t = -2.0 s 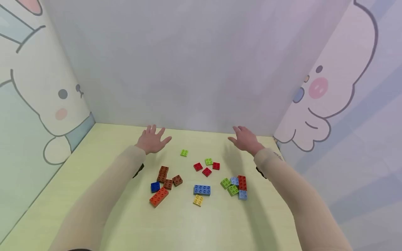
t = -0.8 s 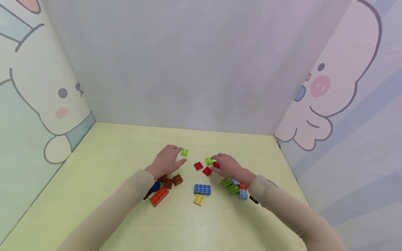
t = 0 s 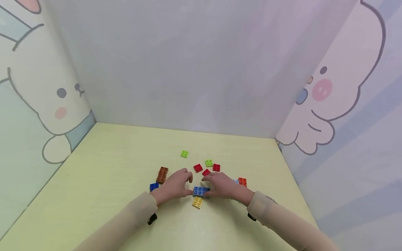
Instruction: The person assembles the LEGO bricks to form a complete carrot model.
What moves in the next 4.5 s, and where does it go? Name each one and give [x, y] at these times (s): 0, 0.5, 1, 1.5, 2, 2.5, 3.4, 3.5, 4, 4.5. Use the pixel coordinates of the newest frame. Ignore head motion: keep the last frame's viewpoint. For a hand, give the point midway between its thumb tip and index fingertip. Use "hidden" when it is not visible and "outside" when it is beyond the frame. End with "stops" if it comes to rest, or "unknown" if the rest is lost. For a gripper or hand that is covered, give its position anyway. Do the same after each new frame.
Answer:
long blue brick: [201, 191] [204, 190] [205, 186] [206, 182] [206, 183] [204, 184] [202, 185] stops
small yellow brick: [197, 202] [197, 202] [199, 203] [198, 197] [199, 192] [201, 191] hidden hidden hidden hidden
left hand: [193, 191] [198, 203] [199, 206] [198, 201] [198, 195] stops

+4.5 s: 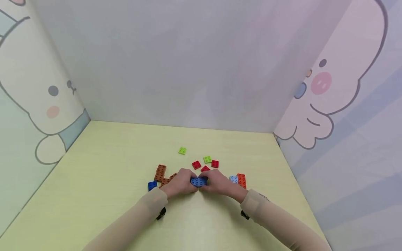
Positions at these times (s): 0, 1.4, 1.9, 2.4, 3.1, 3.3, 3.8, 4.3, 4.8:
right hand: [198, 187] [198, 188] [198, 187] [199, 186] [222, 174] [230, 173] [238, 179] [242, 181] [244, 179]

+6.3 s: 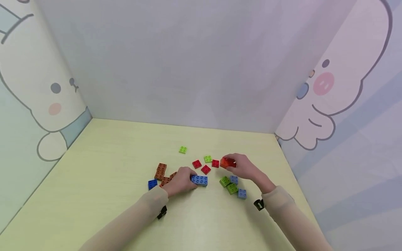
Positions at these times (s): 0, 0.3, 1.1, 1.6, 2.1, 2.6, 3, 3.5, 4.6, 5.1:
long orange brick: [227, 163] [224, 166] [212, 176] [208, 177] stops
left hand: [198, 185] [198, 185] [198, 186] [198, 186] [198, 186] [198, 186] [199, 185] [199, 185] [198, 185] [187, 174]
right hand: [225, 166] [221, 168] [207, 179] [204, 181] [203, 181] [203, 181] [203, 181] [203, 182] [209, 182] [210, 181]

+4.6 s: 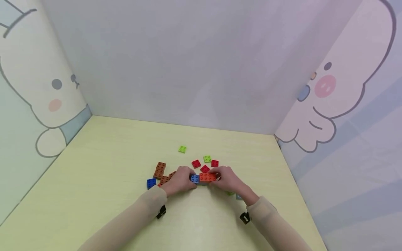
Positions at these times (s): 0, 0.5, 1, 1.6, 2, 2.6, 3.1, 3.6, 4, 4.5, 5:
long orange brick: hidden [157, 194] [157, 194] [157, 194] [158, 192] [162, 190] [180, 179] [189, 176] stops
left hand: [197, 185] [186, 173] [174, 170] [158, 192] [155, 197] [160, 195] [178, 183] [190, 179] stops

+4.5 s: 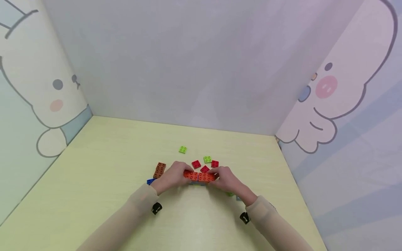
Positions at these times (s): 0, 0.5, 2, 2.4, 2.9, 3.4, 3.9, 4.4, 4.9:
square green brick: hidden hidden hidden hidden hidden hidden [224, 182] [223, 181] [224, 171]
right hand: [208, 182] [208, 181] [207, 181] [207, 182] [207, 181] [214, 179] [219, 183] [220, 184] [219, 174]

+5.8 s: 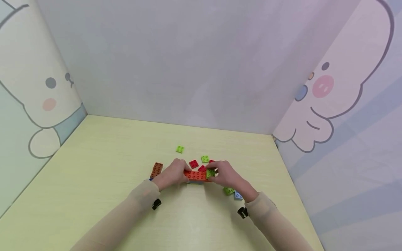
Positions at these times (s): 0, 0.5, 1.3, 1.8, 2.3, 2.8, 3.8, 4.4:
square brown brick: hidden hidden hidden hidden hidden hidden [173, 176] [172, 167]
left hand: [190, 179] [190, 178] [190, 178] [190, 178] [190, 178] [189, 178] [173, 181] [172, 171]

